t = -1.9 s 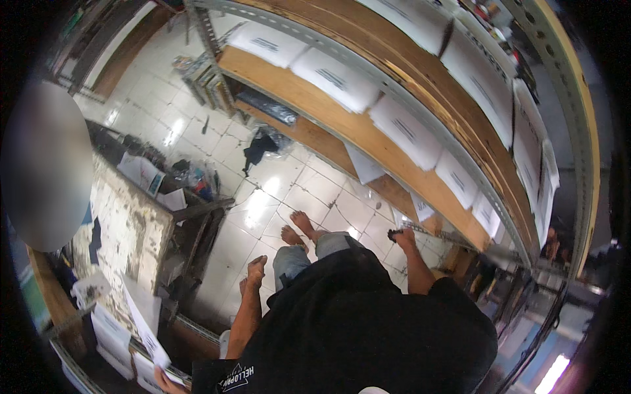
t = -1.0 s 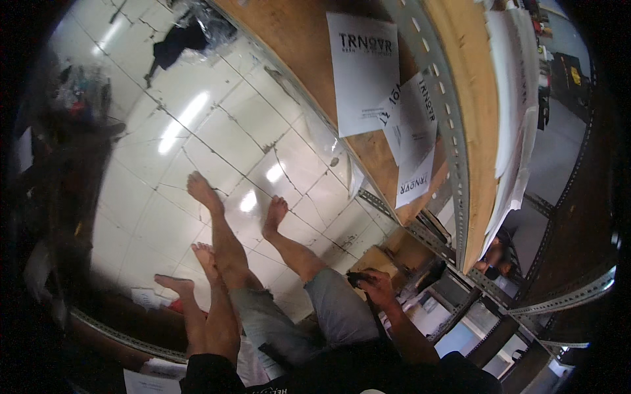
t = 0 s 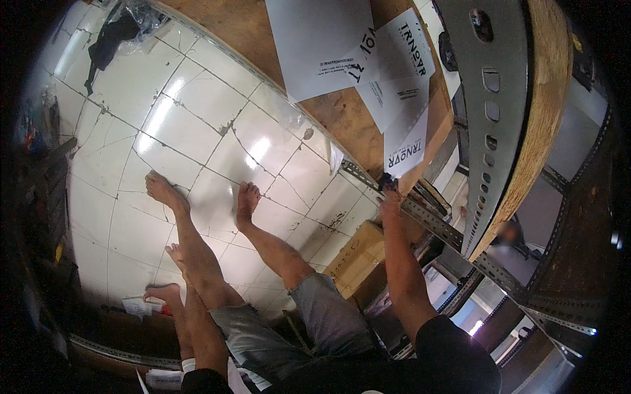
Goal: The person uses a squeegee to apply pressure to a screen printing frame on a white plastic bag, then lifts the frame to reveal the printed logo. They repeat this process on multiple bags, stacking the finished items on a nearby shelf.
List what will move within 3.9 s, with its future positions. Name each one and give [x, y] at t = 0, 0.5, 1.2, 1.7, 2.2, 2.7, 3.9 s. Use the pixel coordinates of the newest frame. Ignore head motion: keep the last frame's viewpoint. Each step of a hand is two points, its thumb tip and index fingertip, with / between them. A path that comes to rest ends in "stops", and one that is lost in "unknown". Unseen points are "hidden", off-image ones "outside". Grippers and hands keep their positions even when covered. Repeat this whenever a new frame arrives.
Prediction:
small black rag: [387, 182] [367, 188] [382, 262] [356, 274] [58, 126] hidden hidden
white TRNOVR plastic bag: [405, 136] [405, 136] [393, 140] outside hidden hidden hidden
left hand: [162, 172]/[157, 171] [160, 195]/[157, 191] [358, 166]/[352, 170] [165, 300]/[149, 288] unknown
right hand: [383, 189]/[392, 182] [362, 189]/[364, 179] [379, 266]/[381, 250] [358, 277]/[352, 254] [69, 162]/[45, 94] unknown

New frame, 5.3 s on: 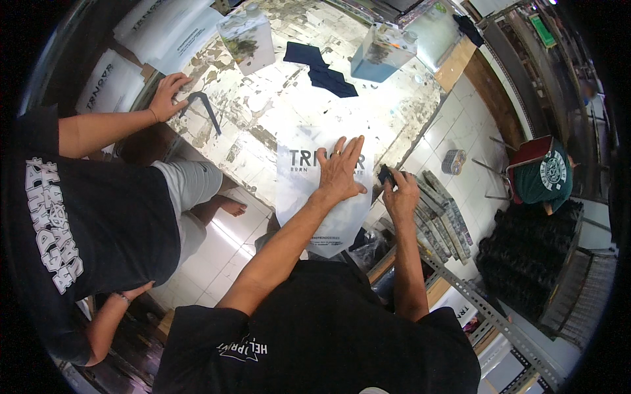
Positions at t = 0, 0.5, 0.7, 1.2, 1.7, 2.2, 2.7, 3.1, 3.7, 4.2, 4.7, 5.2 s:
small black rag: [385, 174] [377, 168] [372, 150] [422, 198] [404, 244] [327, 332] [265, 355] [237, 358] [229, 361] [256, 363] [307, 339] [353, 297]
white TRNOVR plastic bag: [321, 191] [321, 191] [323, 190] [325, 195] [274, 162] [293, 176] [293, 176] hidden hidden hidden hidden hidden
white TRNOVR plastic bag: [321, 354] [321, 354] [321, 354] [321, 354] [321, 354] [321, 354] [321, 354] [321, 354] [304, 362] outside [243, 271] [273, 236]
left hand: [362, 193]/[360, 138] [359, 184]/[359, 132] [358, 180]/[358, 132] [311, 139]/[317, 115] [238, 115]/[225, 93] [340, 282]/[349, 284] [266, 299]/[271, 290] [297, 347]/[306, 346] [284, 364]/[287, 365] [279, 363]/[280, 359] [233, 295]/[228, 283] [327, 241]/[334, 243]
right hand: [387, 183]/[389, 170] [376, 179]/[377, 165] [376, 159]/[375, 147] [420, 202]/[424, 193] [403, 247]/[410, 241] [324, 333]/[329, 332] [262, 355]/[267, 354] [235, 359]/[238, 358] [227, 361]/[230, 360] [256, 361]/[257, 361] [304, 337]/[308, 336] [350, 296]/[353, 294]

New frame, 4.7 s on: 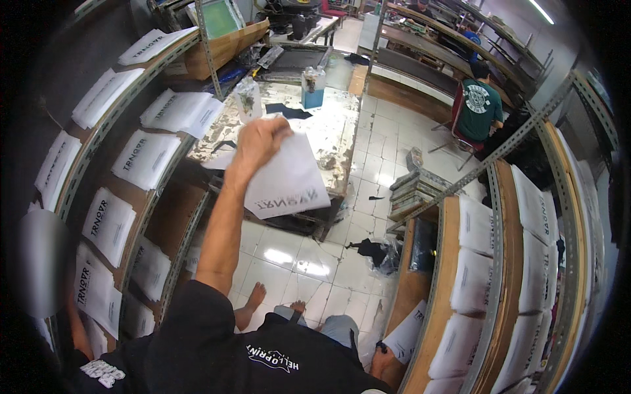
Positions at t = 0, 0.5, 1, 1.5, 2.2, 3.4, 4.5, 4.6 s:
small black rag: [382, 347] [397, 276] [414, 236] [366, 159] [298, 142] [314, 137] stops
white TRNOVR plastic bag: [286, 177] [297, 147] [316, 147] [315, 151] [307, 145] [308, 152] stops
left hand: [286, 134]/[283, 130] [327, 150]/[331, 148] [322, 172]/[312, 159] [284, 164]/[273, 153] [291, 163]/[275, 152] [292, 159]/[280, 148] stops
right hand: [377, 346]/[381, 344] [394, 276]/[396, 274] [410, 237]/[412, 233] [363, 162]/[364, 157] [297, 146]/[294, 139] [314, 137]/[315, 133] stops

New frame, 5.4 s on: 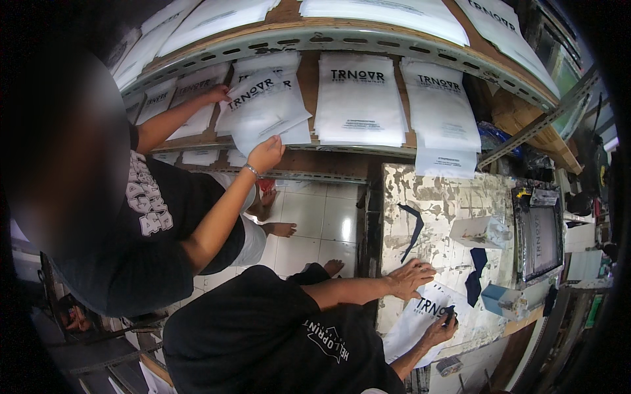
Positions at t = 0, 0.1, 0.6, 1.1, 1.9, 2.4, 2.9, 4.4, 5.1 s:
small black rag: [448, 313] [447, 313] [448, 314] [448, 315] [451, 311] [456, 302] [463, 313] [504, 335] [531, 305]
white TRNOVR plastic bag: [423, 324] [423, 324] [422, 324] [423, 324] [426, 327] [426, 327] [428, 328] [445, 331] [445, 331]
left hand: [417, 300]/[431, 278] [417, 300]/[431, 278] [417, 299]/[431, 278] [417, 300]/[432, 278] [412, 299]/[429, 277] [409, 298]/[427, 275] [411, 297]/[427, 273] [508, 314]/[520, 305] [479, 301]/[497, 278]
right hand: [447, 314]/[453, 313] [447, 314]/[453, 313] [446, 315]/[453, 313] [446, 317]/[452, 313] [446, 313]/[452, 309] [449, 303]/[454, 300] [461, 314]/[466, 312] [505, 332]/[506, 330] [528, 311]/[535, 306]

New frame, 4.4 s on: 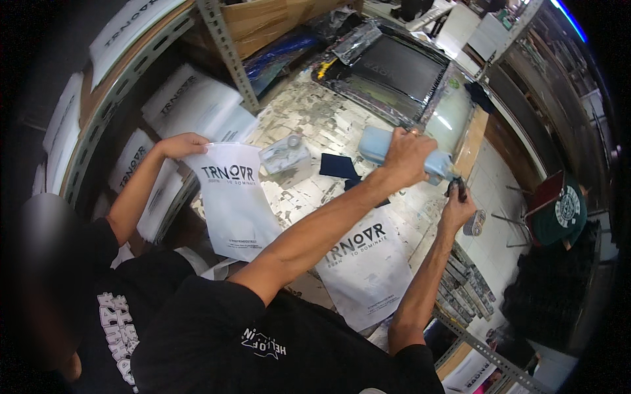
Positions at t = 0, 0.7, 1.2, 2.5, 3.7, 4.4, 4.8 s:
small black rag: [456, 186] [443, 138] [393, 224] [359, 229] [350, 235] [337, 236] [343, 232]
left hand: [428, 173]/[432, 151] [377, 201]/[367, 166] [329, 273]/[315, 241] [332, 278]/[315, 246] stops
right hand: [454, 183]/[453, 179] [446, 148]/[448, 134] [393, 229]/[396, 219] [354, 242]/[354, 234] [350, 237]/[352, 231] [339, 245]/[337, 236] [340, 242]/[340, 233]

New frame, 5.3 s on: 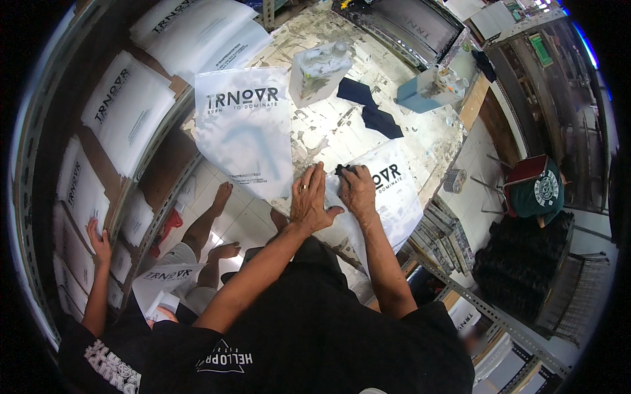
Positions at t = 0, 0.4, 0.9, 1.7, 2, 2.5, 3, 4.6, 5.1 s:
small black rag: [343, 170] [358, 165] [396, 145] [335, 172] [328, 176] [357, 163] [398, 146] [431, 153] [413, 169]
white TRNOVR plastic bag: [379, 204] [378, 205] [376, 206] [377, 204] [378, 203] [378, 204] [377, 207] [225, 156] [118, 126]
left hand: [340, 210]/[322, 170] [339, 210]/[322, 170] [339, 211]/[322, 172] [340, 210]/[320, 169] [338, 208]/[318, 167] [340, 209]/[319, 170] [338, 210]/[319, 170] [142, 149]/[138, 147] [83, 170]/[76, 173]
right hand: [351, 177]/[349, 169] [365, 170]/[365, 163] [394, 152]/[394, 146] [344, 178]/[342, 169] [336, 183]/[334, 173] [361, 173]/[358, 165] [397, 152]/[398, 148] [430, 152]/[432, 151] [409, 167]/[411, 165]

